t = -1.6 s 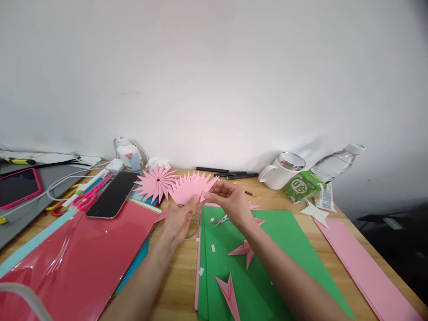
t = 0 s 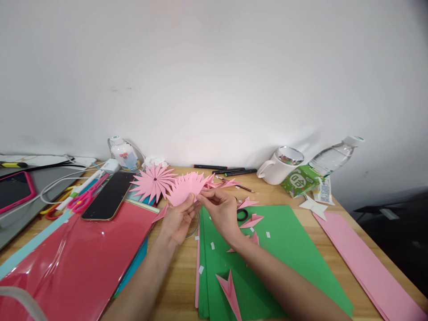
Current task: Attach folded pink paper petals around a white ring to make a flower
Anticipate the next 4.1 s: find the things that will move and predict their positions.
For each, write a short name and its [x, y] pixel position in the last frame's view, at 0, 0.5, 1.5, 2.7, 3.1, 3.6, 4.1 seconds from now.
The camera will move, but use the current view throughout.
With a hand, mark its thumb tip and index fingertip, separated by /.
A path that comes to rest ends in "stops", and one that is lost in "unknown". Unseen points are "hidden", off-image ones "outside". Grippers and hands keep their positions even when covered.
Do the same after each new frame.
fan-shaped unfinished pink paper flower: [186, 188] [186, 188] [186, 188] [184, 184] [164, 182] [169, 185] [155, 184]
thin white tape ring: [185, 222] [185, 222] [185, 222] [185, 222] [185, 222] [189, 209] [185, 205]
black-handled scissors: [238, 213] [238, 213] [238, 213] [238, 213] [238, 213] [238, 213] [227, 210]
left hand: [195, 193]/[194, 192] [198, 194]/[193, 191] [200, 195]/[194, 193] [194, 191]/[191, 188] [182, 186]/[183, 190] [180, 192]/[182, 201] [172, 191]/[177, 200]
right hand: [197, 197]/[199, 198] [197, 196]/[203, 196] [197, 196]/[203, 197] [199, 193]/[203, 196] [200, 223]/[193, 228] [212, 200]/[199, 194] [236, 206]/[221, 200]

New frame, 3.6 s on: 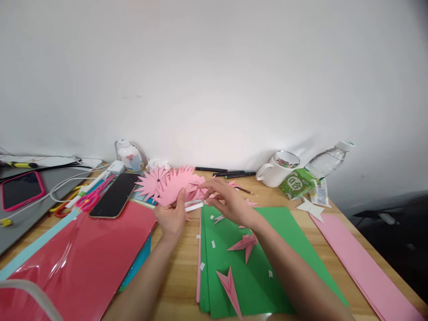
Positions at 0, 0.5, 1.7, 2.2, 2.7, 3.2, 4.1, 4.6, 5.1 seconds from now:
fan-shaped unfinished pink paper flower: [174, 185] [161, 183] [159, 184] [160, 184] [163, 185] [170, 187] [160, 185] [162, 186] [165, 184]
black-handled scissors: [223, 217] [228, 209] [203, 226] [203, 226] [223, 208] [205, 224] [202, 227] [204, 227] [232, 207]
left hand: [184, 191]/[186, 200] [176, 190]/[181, 198] [172, 188]/[173, 189] [173, 189]/[173, 189] [177, 189]/[178, 191] [178, 190]/[178, 193] stops
right hand: [214, 199]/[202, 193] [237, 206]/[223, 200] [198, 236]/[197, 214] [198, 232]/[199, 223] [213, 211]/[216, 209] [198, 223]/[197, 213] [195, 233]/[197, 226] [197, 232]/[201, 231] [221, 212]/[225, 209]

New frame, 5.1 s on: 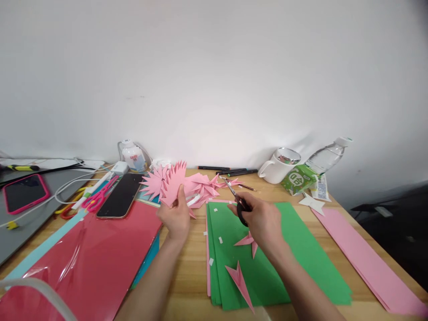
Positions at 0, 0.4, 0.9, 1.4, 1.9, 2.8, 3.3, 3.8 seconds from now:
fan-shaped unfinished pink paper flower: [171, 183] [171, 182] [181, 183] [186, 184] [191, 182] [204, 186] [205, 187] [207, 187]
thin white tape ring: [193, 201] [195, 200] [199, 203] [199, 206] [203, 225] stops
black-handled scissors: [239, 202] [233, 217] stops
left hand: [183, 188]/[183, 193] [184, 186]/[183, 188] [190, 188]/[187, 188] [193, 188]/[191, 188] [204, 188]/[203, 192] [216, 196]/[213, 188] [218, 198]/[215, 190] [219, 198]/[218, 195]
right hand: [227, 208]/[231, 205] [243, 224]/[229, 214] [221, 206]/[219, 209] [210, 196]/[211, 204] [224, 177]/[222, 181] [221, 183]/[222, 165] [220, 189]/[222, 163] [218, 191]/[221, 166]

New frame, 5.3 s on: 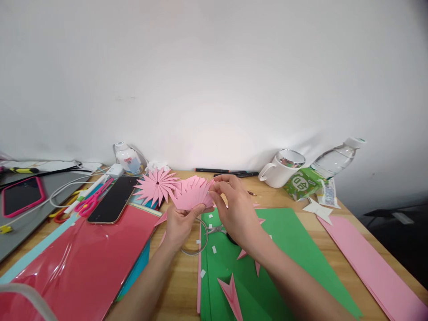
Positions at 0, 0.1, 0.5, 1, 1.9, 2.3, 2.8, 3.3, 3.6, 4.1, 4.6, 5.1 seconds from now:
fan-shaped unfinished pink paper flower: [191, 194] [191, 195] [192, 195] [193, 194] [175, 188] [177, 188] [173, 187] [176, 188] [178, 189] [180, 189] [184, 191] [185, 192]
left hand: [206, 205]/[203, 195] [205, 206]/[203, 196] [206, 207]/[204, 199] [208, 208]/[207, 199] [190, 193]/[188, 193] [193, 195]/[189, 195] [188, 192]/[184, 194] [191, 194]/[186, 193] [193, 194]/[188, 196] [194, 195]/[192, 196] [198, 199]/[194, 193] [199, 200]/[195, 194]
right hand: [216, 191]/[211, 197] [214, 192]/[210, 198] [214, 192]/[209, 201] [214, 197]/[211, 202] [204, 202]/[201, 208] [202, 201]/[204, 206] [202, 200]/[198, 204] [205, 205]/[199, 206] [204, 202]/[200, 206] [204, 199]/[201, 204] [205, 188]/[200, 193] [205, 191]/[206, 192]

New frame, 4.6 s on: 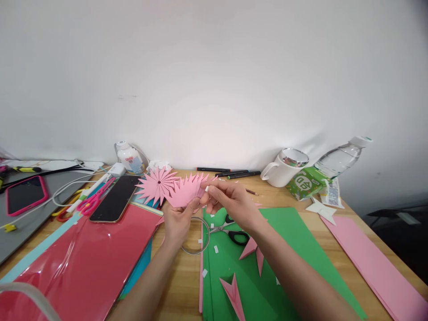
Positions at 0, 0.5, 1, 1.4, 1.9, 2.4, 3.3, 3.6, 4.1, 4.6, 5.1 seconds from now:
folded pink paper petal: [205, 193] [208, 192] [210, 187] stops
left hand: [199, 199]/[196, 192] [200, 199]/[197, 193] [203, 201]/[200, 198] [202, 202]/[199, 201] [203, 202]/[200, 201] [203, 202]/[200, 205] [201, 201]/[199, 199] [201, 201]/[200, 202] stops
right hand: [207, 188]/[202, 192] [207, 190]/[208, 192] [207, 192]/[209, 198] [204, 194]/[206, 202] [206, 197]/[208, 208] [205, 197]/[207, 209] [202, 198]/[203, 204] [202, 199]/[204, 205] [205, 198]/[206, 207] [204, 195]/[206, 209] [202, 197]/[207, 206]

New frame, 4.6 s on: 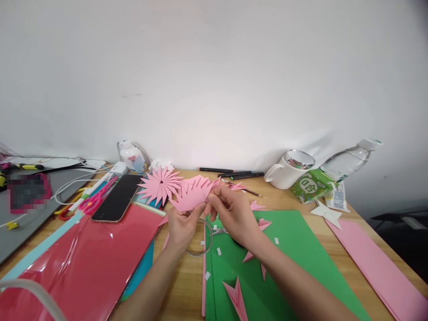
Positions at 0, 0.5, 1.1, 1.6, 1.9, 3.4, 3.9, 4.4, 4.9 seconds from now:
left hand: [206, 202]/[204, 202] [208, 202]/[205, 205] [211, 205]/[208, 199] [210, 206]/[208, 202] [209, 206]/[207, 202] [213, 207]/[211, 196] [212, 207]/[212, 200] [214, 207]/[212, 198] [215, 208]/[214, 201]
right hand: [209, 196]/[211, 211] [206, 199]/[212, 208] [212, 199]/[215, 206] [212, 200]/[214, 206] [213, 200]/[214, 207] [216, 202]/[218, 207] [218, 203]/[220, 208] stops

